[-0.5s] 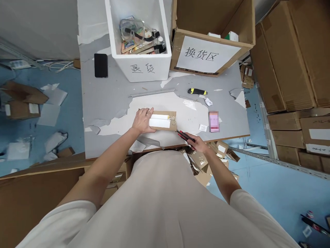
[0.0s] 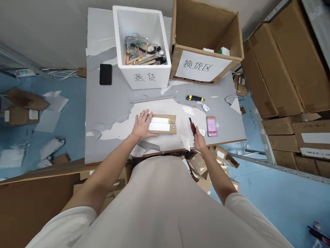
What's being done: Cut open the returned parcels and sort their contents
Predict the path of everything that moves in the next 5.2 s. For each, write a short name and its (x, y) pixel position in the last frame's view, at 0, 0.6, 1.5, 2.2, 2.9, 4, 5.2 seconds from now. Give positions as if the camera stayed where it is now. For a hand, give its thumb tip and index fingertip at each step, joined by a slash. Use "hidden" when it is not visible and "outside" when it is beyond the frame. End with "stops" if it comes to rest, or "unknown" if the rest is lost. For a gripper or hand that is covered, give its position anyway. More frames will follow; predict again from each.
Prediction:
small brown cardboard parcel: (162, 124) (157, 126) (156, 125) (156, 127) (154, 126) (151, 123) (151, 123)
red and black utility knife: (193, 128) (181, 124) (168, 131) stops
left hand: (157, 135)/(153, 113) (151, 136)/(150, 128) (153, 135)/(151, 135) (149, 136)/(150, 130) (143, 137)/(147, 122) (153, 132)/(150, 132) (148, 129)/(151, 125)
right hand: (195, 135)/(196, 127) (182, 125)/(185, 116) unknown

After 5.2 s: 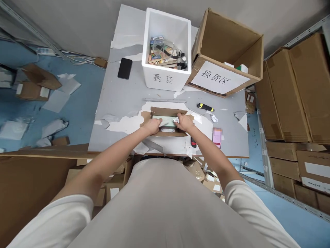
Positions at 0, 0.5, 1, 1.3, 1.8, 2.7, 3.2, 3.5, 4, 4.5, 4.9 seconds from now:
small brown cardboard parcel: (168, 123) (168, 123) (168, 123) (168, 123) (168, 123) (168, 123) (165, 128) (168, 130) (165, 104) (169, 107) (169, 107)
crumpled white packing wrap: (168, 127) (167, 133) (168, 128) (168, 122) (150, 118) (112, 125) stops
green and white product box: (166, 121) (166, 121) (166, 121) (166, 121) (166, 121) (161, 124) (167, 125) (164, 126) (199, 118) (172, 142) (174, 141)
left hand: (157, 129)/(160, 125) (163, 136)/(166, 132) (164, 133)/(164, 127) (166, 123)/(163, 124) (154, 120)/(152, 116) (136, 127)/(120, 110) (153, 137)/(157, 136) (153, 134)/(155, 137) (154, 112)/(157, 114) (161, 138)/(163, 124) (173, 148)/(169, 128)

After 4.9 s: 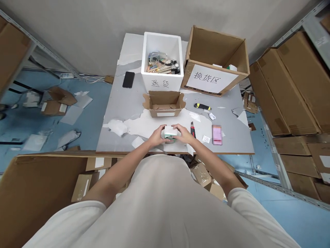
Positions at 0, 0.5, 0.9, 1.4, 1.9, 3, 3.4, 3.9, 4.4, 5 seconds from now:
green and white product box: (170, 133) (170, 132) (171, 132) (170, 132) (171, 131) (169, 132) (169, 128) (169, 122) (168, 114) (168, 114)
cream thermos bottle: hidden hidden hidden hidden hidden (178, 115) (166, 111) (172, 126) (175, 121) (175, 117)
left hand: (171, 142)/(167, 125) (170, 132)/(165, 122) (172, 130)/(168, 123) (172, 131)/(167, 124) (169, 135)/(167, 123) (172, 143)/(166, 124) (172, 135)/(166, 119) (176, 151)/(164, 129) (172, 148)/(163, 131) (169, 138)/(164, 126)
right hand: (173, 135)/(174, 130) (173, 130)/(173, 126) (173, 134)/(173, 127) (179, 133)/(176, 127) (174, 134)/(173, 135) (198, 122)/(197, 107) (175, 133)/(176, 125) (181, 107)/(179, 102) (192, 102)/(187, 100) (187, 101)/(187, 96)

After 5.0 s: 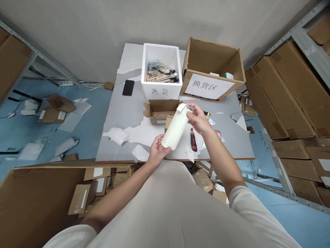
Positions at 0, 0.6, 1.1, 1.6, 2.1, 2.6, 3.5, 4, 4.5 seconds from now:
green and white product box: (169, 125) (169, 125) (169, 125) (169, 125) (169, 125) (169, 125) (169, 141) stops
cream thermos bottle: (175, 127) (175, 129) (177, 127) (177, 129) (175, 128) (175, 122) (171, 132) (168, 142) (168, 144)
left hand: (170, 148)/(165, 136) (159, 137)/(173, 140) (171, 147)/(166, 138) (156, 140)/(172, 140) (157, 141)/(171, 139) (155, 138)/(163, 131) (173, 148)/(166, 128) (171, 151)/(165, 131) (170, 152)/(163, 136)
right hand: (187, 113)/(186, 106) (194, 117)/(189, 108) (190, 114)/(190, 109) (196, 116)/(192, 109) (193, 116)/(189, 110) (193, 115)/(196, 106) (172, 130)/(176, 124) (168, 150)/(166, 137) (170, 150)/(169, 140)

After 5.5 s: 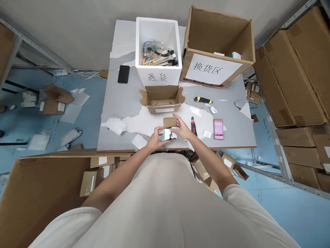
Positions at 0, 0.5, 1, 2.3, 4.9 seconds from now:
small brown cardboard parcel: (162, 99) (162, 99) (162, 99) (161, 100) (166, 126)
green and white product box: (169, 133) (169, 132) (168, 133) (244, 39) (240, 53)
left hand: (170, 142)/(164, 128) (170, 140)/(165, 123) (169, 143)/(164, 122) (158, 111)/(160, 106) (149, 131)/(146, 126)
right hand: (170, 131)/(172, 115) (170, 139)/(164, 129) (169, 143)/(162, 133) (245, 37)/(259, 26) (177, 128)/(178, 125)

